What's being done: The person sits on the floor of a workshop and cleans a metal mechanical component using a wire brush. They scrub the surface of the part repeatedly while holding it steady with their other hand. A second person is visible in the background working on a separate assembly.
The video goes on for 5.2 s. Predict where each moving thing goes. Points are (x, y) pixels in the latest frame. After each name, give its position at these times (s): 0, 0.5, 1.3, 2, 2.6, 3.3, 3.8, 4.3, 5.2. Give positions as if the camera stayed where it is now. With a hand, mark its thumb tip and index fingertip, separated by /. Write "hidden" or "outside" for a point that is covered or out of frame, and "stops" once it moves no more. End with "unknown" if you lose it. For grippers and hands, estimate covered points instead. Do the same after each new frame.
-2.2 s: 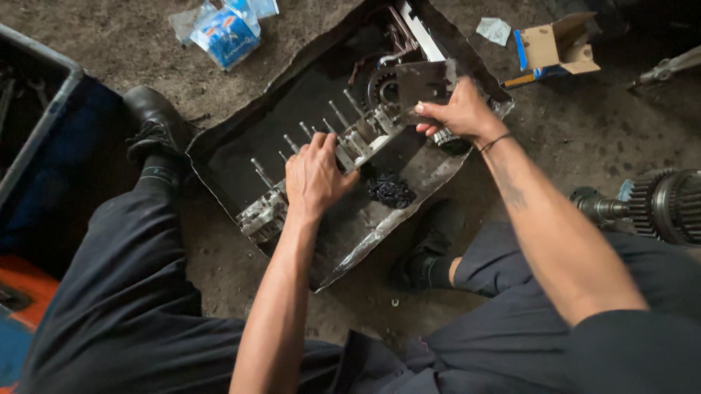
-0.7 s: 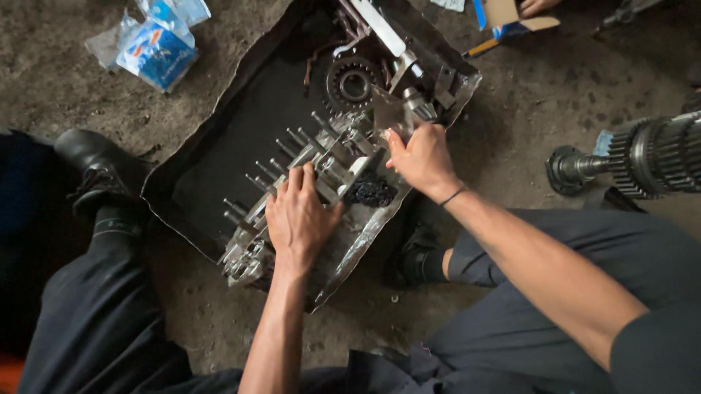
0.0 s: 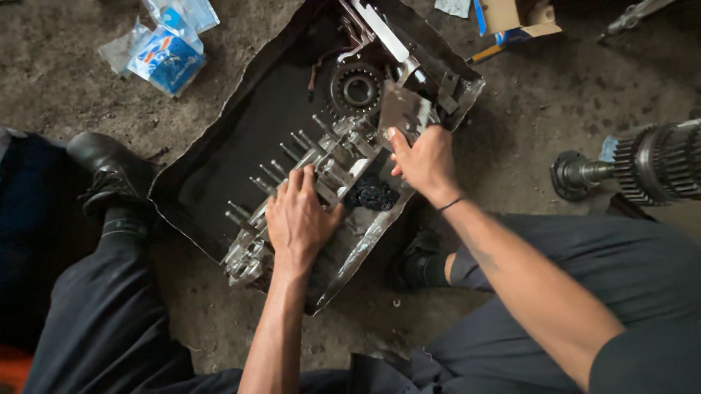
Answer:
flat metal scraper plate: (403, 112) (384, 119) (391, 117) (403, 96) (383, 119) (385, 101) (375, 105) (374, 118) (384, 109)
right hand: (389, 131)/(397, 156) (381, 131)/(388, 128) (385, 136)/(392, 153) (384, 112)/(387, 141) (376, 137)/(381, 142) (385, 123)/(388, 120) (383, 124)/(378, 107) (388, 134)/(388, 126) (388, 127)/(390, 119)

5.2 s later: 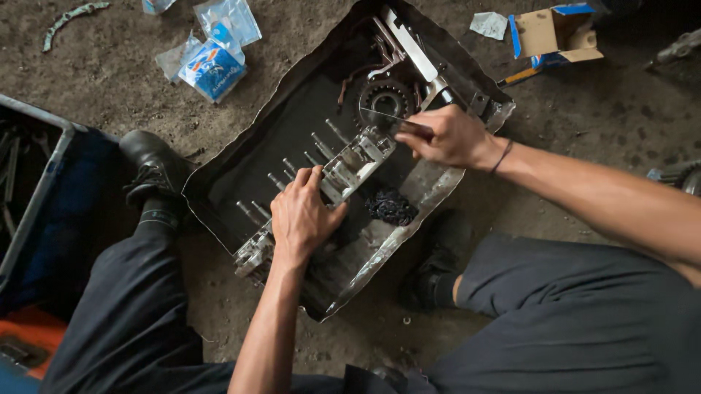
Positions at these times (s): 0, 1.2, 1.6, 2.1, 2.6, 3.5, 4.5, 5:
flat metal scraper plate: (399, 123) (390, 126) (393, 123) (388, 126) (406, 120) (410, 106) (405, 86) (401, 98)
right hand: (401, 140)/(404, 133) (399, 146)/(400, 140) (401, 139)/(409, 137) (402, 127)/(396, 123) (413, 140)/(412, 139) (403, 126)/(403, 134) (398, 109)/(396, 114) (392, 121)/(394, 124)

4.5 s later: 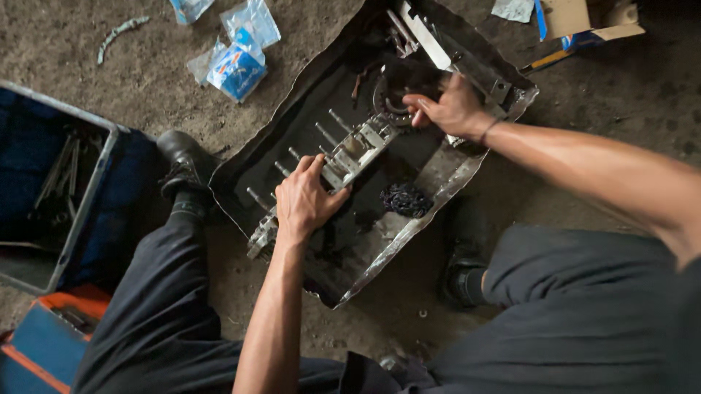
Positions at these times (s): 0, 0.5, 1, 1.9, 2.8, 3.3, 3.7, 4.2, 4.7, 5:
flat metal scraper plate: (414, 81) (409, 92) (438, 82) (424, 136) (419, 137) (415, 136) (421, 124) (420, 136) stops
left hand: (344, 191)/(320, 155) (348, 188)/(322, 154) (353, 188)/(329, 153) (356, 183)/(334, 158) (359, 184)/(336, 154) (360, 184)/(337, 156) (360, 182)/(337, 156) (361, 181)/(338, 153) (359, 181)/(337, 158) (360, 182)/(337, 159)
right hand: (408, 104)/(407, 110) (400, 116)/(403, 119) (431, 100)/(437, 106) (450, 150)/(418, 121) (444, 150)/(415, 121) (442, 148)/(418, 117) (441, 135)/(422, 112) (444, 141)/(416, 117) stops

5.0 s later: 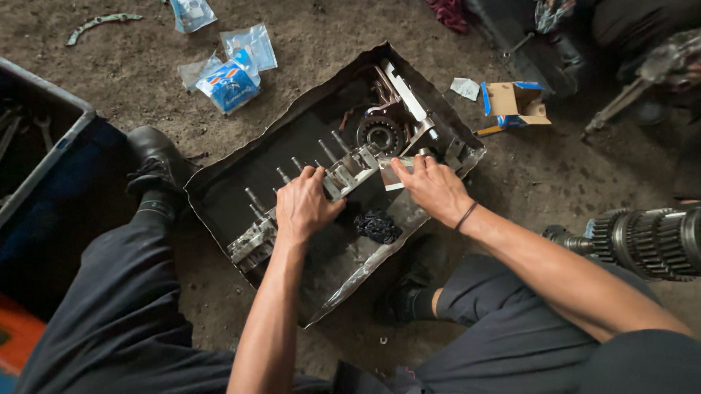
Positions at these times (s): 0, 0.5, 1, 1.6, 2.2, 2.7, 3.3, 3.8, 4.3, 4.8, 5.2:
flat metal scraper plate: (396, 173) (395, 172) (394, 168) (394, 172) (393, 173) (396, 169) (382, 162) (403, 150) (404, 136) (404, 141) (382, 134)
right hand: (412, 177)/(394, 154) (414, 177)/(395, 155) (413, 177)/(396, 155) (415, 183)/(396, 160) (413, 180)/(395, 157) (415, 180)/(401, 167) (406, 181)/(390, 162) (401, 153)/(397, 138) (400, 142)/(405, 144) (402, 143)/(412, 151) (376, 148)/(384, 151)

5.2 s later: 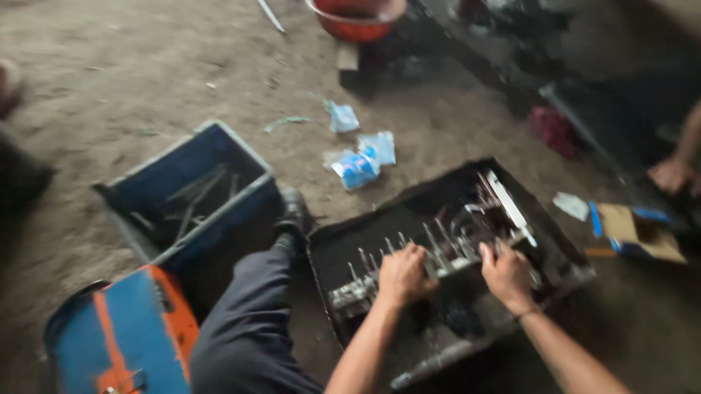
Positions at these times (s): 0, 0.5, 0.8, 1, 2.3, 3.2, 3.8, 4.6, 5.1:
flat metal scraper plate: (489, 235) (497, 231) (491, 236) (494, 239) (481, 246) outside (507, 232) (490, 240) (490, 240)
metal housing with studs: (403, 278) (406, 271) (406, 273) (400, 276) (421, 261) (421, 263) (409, 261) (409, 266) (407, 269)
left hand: (436, 280)/(425, 257) (436, 279)/(423, 261) (437, 272)/(427, 258) (433, 278)/(423, 250) stops
right hand: (481, 246)/(487, 251) (488, 241)/(491, 251) (481, 241)/(484, 249) (475, 246)/(481, 251) (476, 248)/(476, 253) outside (504, 241)/(499, 251) (486, 247)/(488, 260) (485, 246)/(485, 262)

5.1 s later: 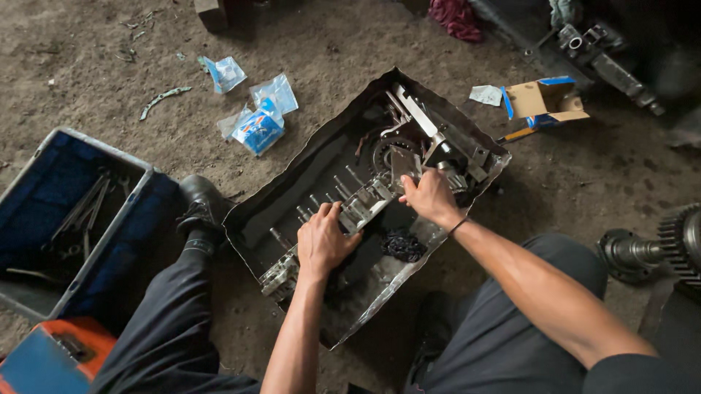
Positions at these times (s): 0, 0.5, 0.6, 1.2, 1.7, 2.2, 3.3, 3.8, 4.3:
metal housing with studs: (329, 234) (328, 235) (326, 235) (327, 234) (335, 227) (337, 230) (337, 224) stops
right hand: (401, 175)/(408, 190) (400, 179)/(401, 180) (397, 175)/(399, 175) (403, 183)/(402, 200) (405, 184)/(407, 186) (406, 184)/(406, 187) (407, 180)/(404, 195) (407, 178)/(406, 188) (406, 178)/(405, 187)

